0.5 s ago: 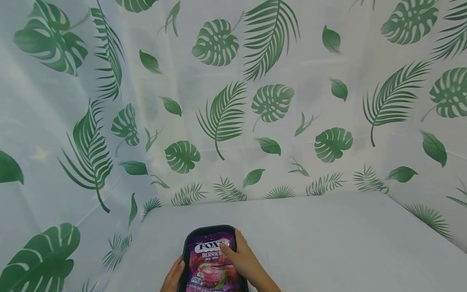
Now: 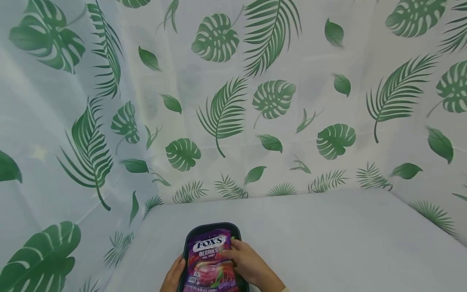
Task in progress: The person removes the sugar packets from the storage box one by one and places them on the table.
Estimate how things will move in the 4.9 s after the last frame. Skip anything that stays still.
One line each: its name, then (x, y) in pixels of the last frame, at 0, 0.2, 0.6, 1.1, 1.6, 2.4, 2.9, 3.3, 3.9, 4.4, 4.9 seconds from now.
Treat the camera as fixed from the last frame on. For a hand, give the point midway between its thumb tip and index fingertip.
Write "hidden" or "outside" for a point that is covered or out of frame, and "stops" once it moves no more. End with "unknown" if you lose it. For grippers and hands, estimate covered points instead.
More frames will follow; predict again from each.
purple Fox's Berries candy packet: (211, 263) (210, 261) (209, 260) (226, 241) (249, 222) (266, 217) (268, 219) (267, 223) (265, 230) stops
right hand: (229, 244) (229, 245) (229, 244) (247, 227) (271, 212) (286, 209) (287, 210) (286, 212) (284, 219) (282, 220) (281, 222)

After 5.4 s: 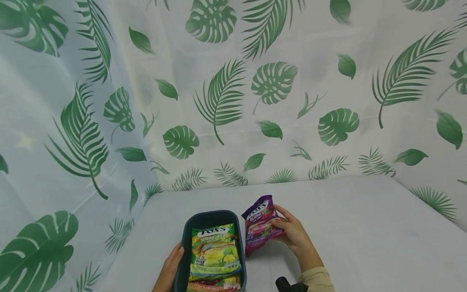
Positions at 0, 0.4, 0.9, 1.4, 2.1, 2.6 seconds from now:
right hand: (281, 212) (284, 215) (286, 219) (287, 222) (276, 217) (246, 208)

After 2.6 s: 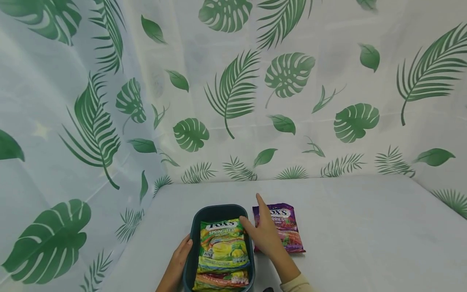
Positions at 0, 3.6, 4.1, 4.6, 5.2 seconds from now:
green Fox's Spring Tea candy packet: (223, 245) (246, 222) (278, 215) (317, 217) (327, 224)
right hand: (256, 204) (265, 210) (300, 202) (338, 206) (343, 206)

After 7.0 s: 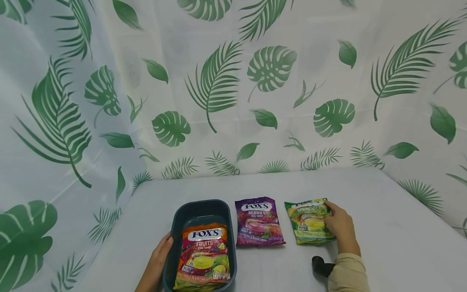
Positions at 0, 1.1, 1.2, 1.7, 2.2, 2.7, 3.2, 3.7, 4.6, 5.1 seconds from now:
right hand: (333, 208) (333, 209) (334, 206) (316, 190) (243, 200) (216, 228) (222, 227) (224, 226) (219, 228) (217, 232)

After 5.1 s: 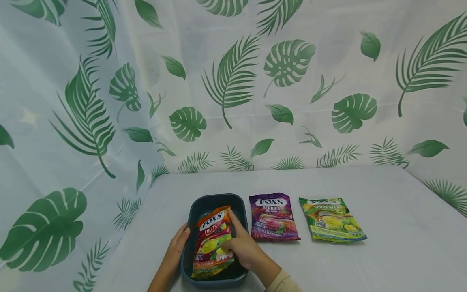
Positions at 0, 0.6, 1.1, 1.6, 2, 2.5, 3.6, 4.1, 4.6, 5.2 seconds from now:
orange Fox's Fruits candy packet: (214, 243) (214, 242) (214, 242) (215, 239) (221, 228) (241, 226) (306, 263) (312, 271) (315, 277) (318, 280)
right hand: (232, 225) (231, 227) (232, 227) (235, 220) (242, 210) (260, 208) (326, 246) (331, 253) (338, 260) (342, 260)

